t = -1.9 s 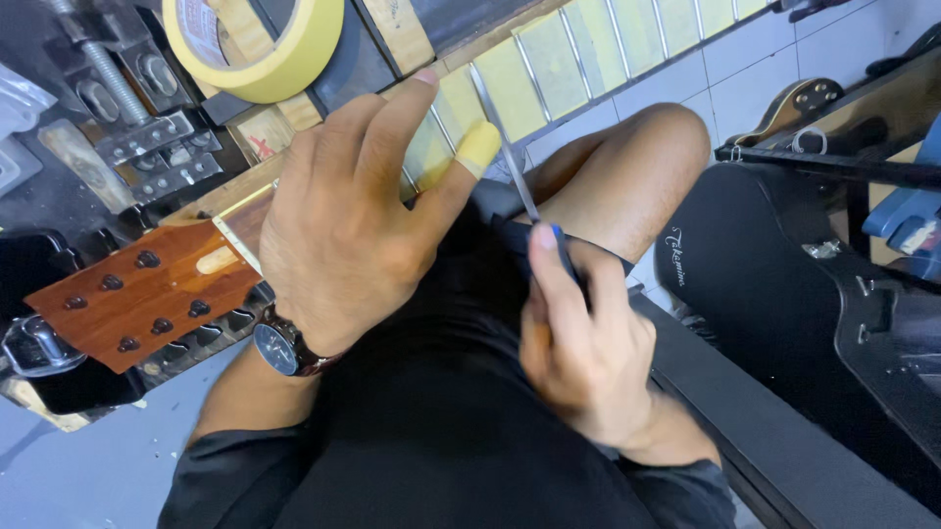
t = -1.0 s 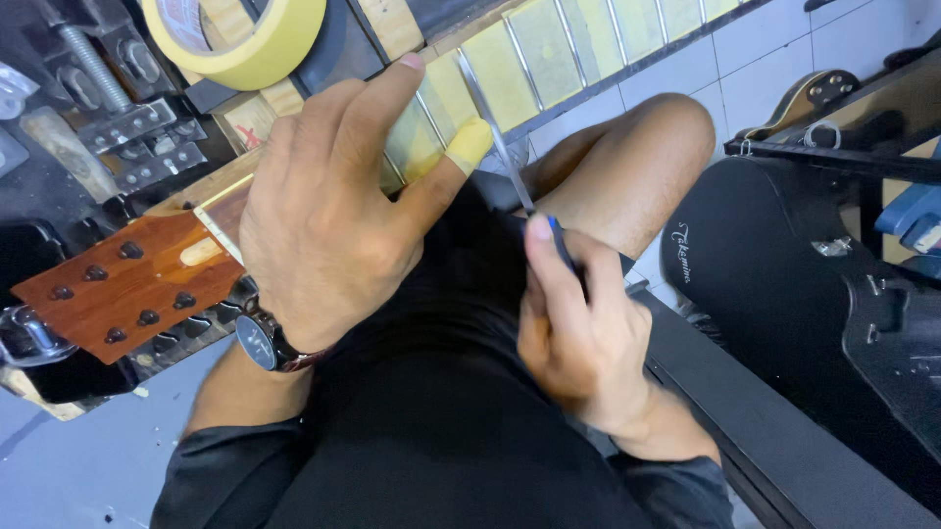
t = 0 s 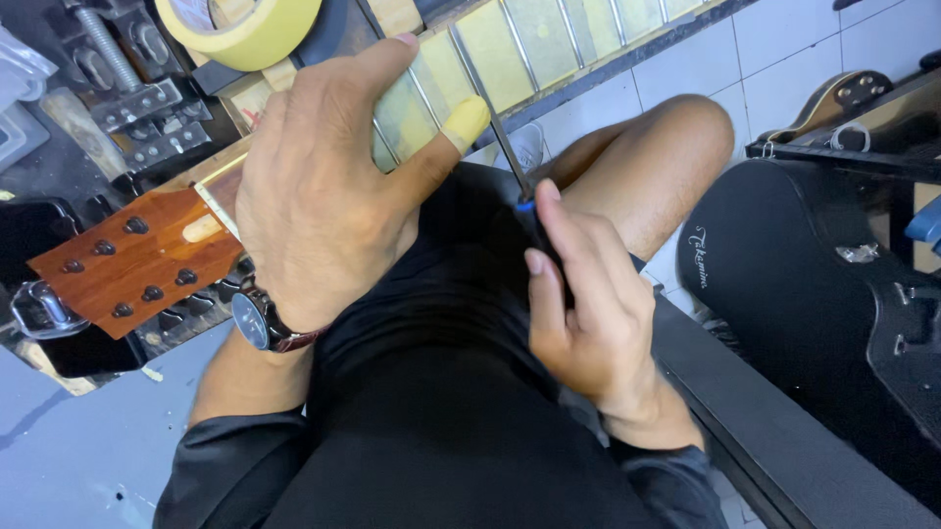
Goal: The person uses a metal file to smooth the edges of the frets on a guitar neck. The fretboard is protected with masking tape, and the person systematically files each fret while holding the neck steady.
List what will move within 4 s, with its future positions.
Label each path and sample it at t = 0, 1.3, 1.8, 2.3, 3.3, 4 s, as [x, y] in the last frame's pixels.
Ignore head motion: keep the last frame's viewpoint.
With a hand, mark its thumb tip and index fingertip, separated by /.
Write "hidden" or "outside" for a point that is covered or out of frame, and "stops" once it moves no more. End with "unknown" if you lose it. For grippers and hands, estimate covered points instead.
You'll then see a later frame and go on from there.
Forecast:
metal file with black and blue handle: [523, 191] [533, 214] [529, 199] [535, 206] outside [586, 0]
left hand: [452, 135]/[408, 48] [455, 138]/[404, 50] [455, 134]/[403, 47] [455, 129]/[402, 48] [430, 135]/[415, 134] [437, 162]/[415, 141]
right hand: [548, 256]/[549, 203] [557, 266]/[544, 220] [556, 254]/[545, 203] [562, 257]/[551, 203] [558, 76]/outside [562, 66]/outside

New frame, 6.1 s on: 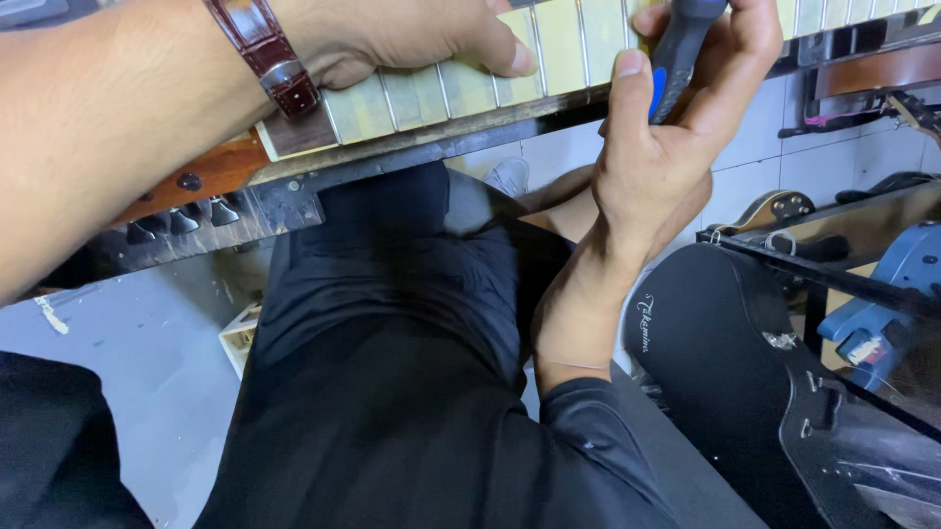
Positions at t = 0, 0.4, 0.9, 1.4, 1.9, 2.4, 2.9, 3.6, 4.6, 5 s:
metal file with black and blue handle: [695, 15] [692, 24] [698, 25] [692, 31] [576, 205] [566, 226] [563, 229] [606, 171] [557, 184] [567, 198]
left hand: [527, 70]/[534, 65] [530, 88]/[533, 68] [540, 100]/[521, 44] unknown
right hand: [640, 55]/outside [640, 62]/outside [642, 60]/outside [642, 61]/[730, 5] [562, 251]/[592, 208] [558, 284]/[574, 244] [559, 284]/[573, 242] [599, 233]/[627, 184] [564, 249]/[573, 198] [578, 249]/[587, 206]

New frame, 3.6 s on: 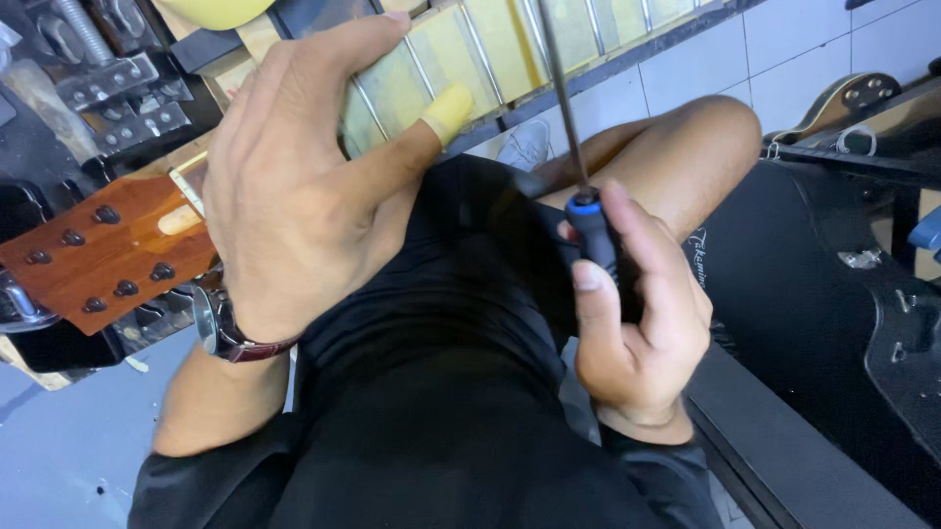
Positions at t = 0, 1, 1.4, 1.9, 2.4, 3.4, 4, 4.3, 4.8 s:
metal file with black and blue handle: [582, 184] [534, 200] [544, 219] [579, 215] [547, 238] [526, 188] [523, 167] [521, 154] [516, 116]
left hand: [432, 110]/[423, 115] [446, 111]/[405, 40] [457, 110]/[422, 8] [404, 101]/[416, 126] [415, 107]/[444, 117] [421, 93]/[425, 108] [442, 109]/[408, 24] [454, 127]/[406, 22] [449, 123]/[400, 25]
right hand: [585, 257]/[609, 194] [556, 265]/[552, 217] [566, 273]/[568, 226] [589, 277]/[611, 221] [558, 290]/[558, 256] [545, 255]/[547, 204] [546, 258]/[530, 189] [546, 240]/[544, 177] [541, 205]/[557, 126]

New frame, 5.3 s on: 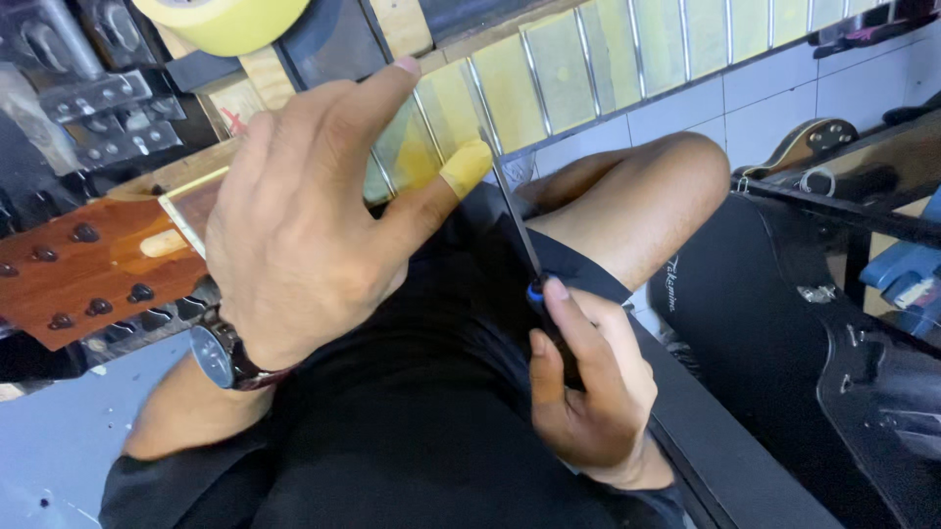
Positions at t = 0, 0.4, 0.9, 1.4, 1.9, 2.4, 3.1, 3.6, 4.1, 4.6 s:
metal file with black and blue handle: [537, 273] [515, 183] [547, 288] [531, 252] [538, 265] [528, 210] [554, 283] [555, 242] [536, 259] [516, 190]
left hand: [445, 175]/[399, 77] [450, 169]/[400, 84] [457, 186]/[408, 87] [454, 183]/[406, 88] [454, 177]/[400, 87] [460, 160]/[439, 121] [452, 145]/[437, 151] [427, 167]/[416, 143] [457, 179]/[383, 100] [443, 163]/[458, 143]
right hand: [547, 333]/[554, 290] [536, 274]/[552, 200] [560, 343]/[562, 295] [547, 313]/[543, 266] [568, 339]/[574, 280] [562, 287]/[563, 222] [572, 341]/[581, 285] [583, 305]/[589, 251] [552, 331]/[569, 273] [538, 265]/[539, 205]

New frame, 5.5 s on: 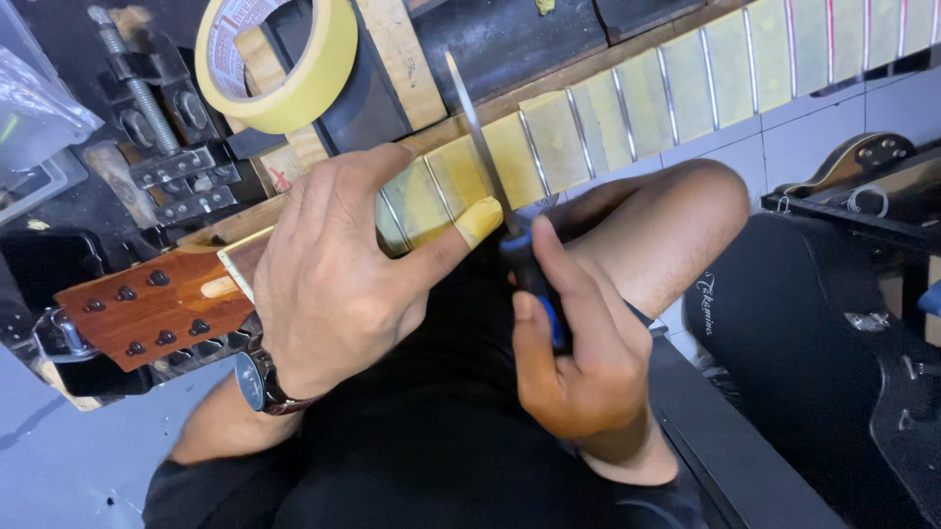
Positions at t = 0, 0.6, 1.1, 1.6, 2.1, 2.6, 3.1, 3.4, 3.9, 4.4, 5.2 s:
metal file with black and blue handle: [510, 222] [537, 231] [528, 275] [572, 298] [545, 302] [527, 273] [553, 247] [562, 284] [536, 286] [536, 282] [524, 234]
left hand: [462, 231]/[401, 162] [455, 232]/[406, 164] [460, 223]/[419, 180] [476, 238]/[435, 171] [466, 222]/[443, 197] [464, 216]/[444, 189] [436, 212]/[448, 214] [466, 224]/[462, 219] [467, 216]/[429, 142] [464, 214]/[432, 143] [453, 198]/[433, 215]
right hand: [537, 310]/[546, 245] [553, 304]/[563, 239] [542, 343]/[554, 292] [583, 358]/[600, 307] [562, 368]/[576, 327] [547, 340]/[553, 297] [565, 322]/[588, 266] [575, 351]/[596, 303] [557, 353]/[562, 304] [554, 345]/[563, 302] [558, 302]/[563, 243]

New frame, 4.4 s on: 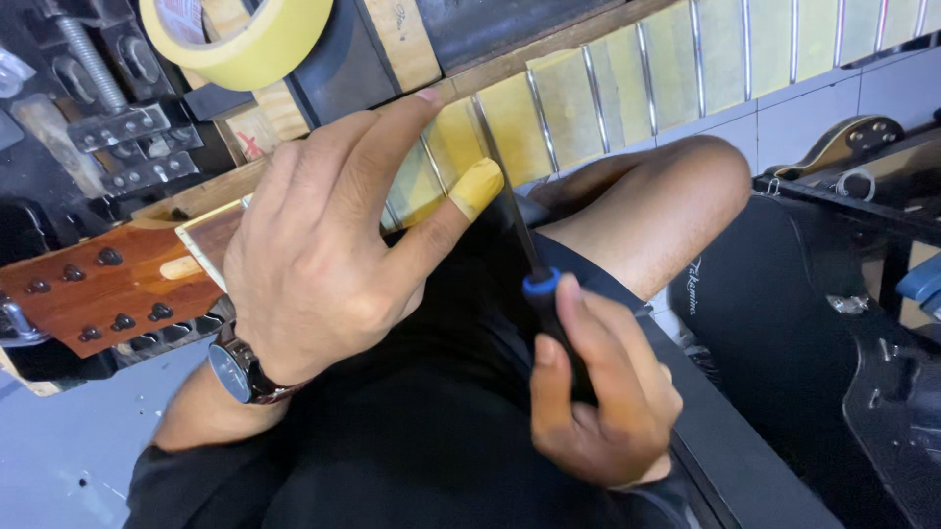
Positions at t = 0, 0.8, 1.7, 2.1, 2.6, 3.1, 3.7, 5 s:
metal file with black and blue handle: [535, 264] [526, 212] [544, 301] [545, 303] [542, 292] [526, 222] [527, 221] [540, 258]
left hand: [459, 188]/[423, 103] [446, 169]/[424, 188] [463, 206]/[414, 106] [461, 202]/[409, 108] [460, 196]/[410, 130] [458, 201]/[422, 140] [459, 197]/[431, 161] [464, 202]/[410, 113]
right hand: [553, 332]/[564, 287] [560, 288]/[568, 222] [554, 354]/[567, 319] [554, 359]/[576, 318] [549, 348]/[566, 306] [534, 323]/[532, 255] [546, 311]/[526, 249] [544, 326]/[549, 281]

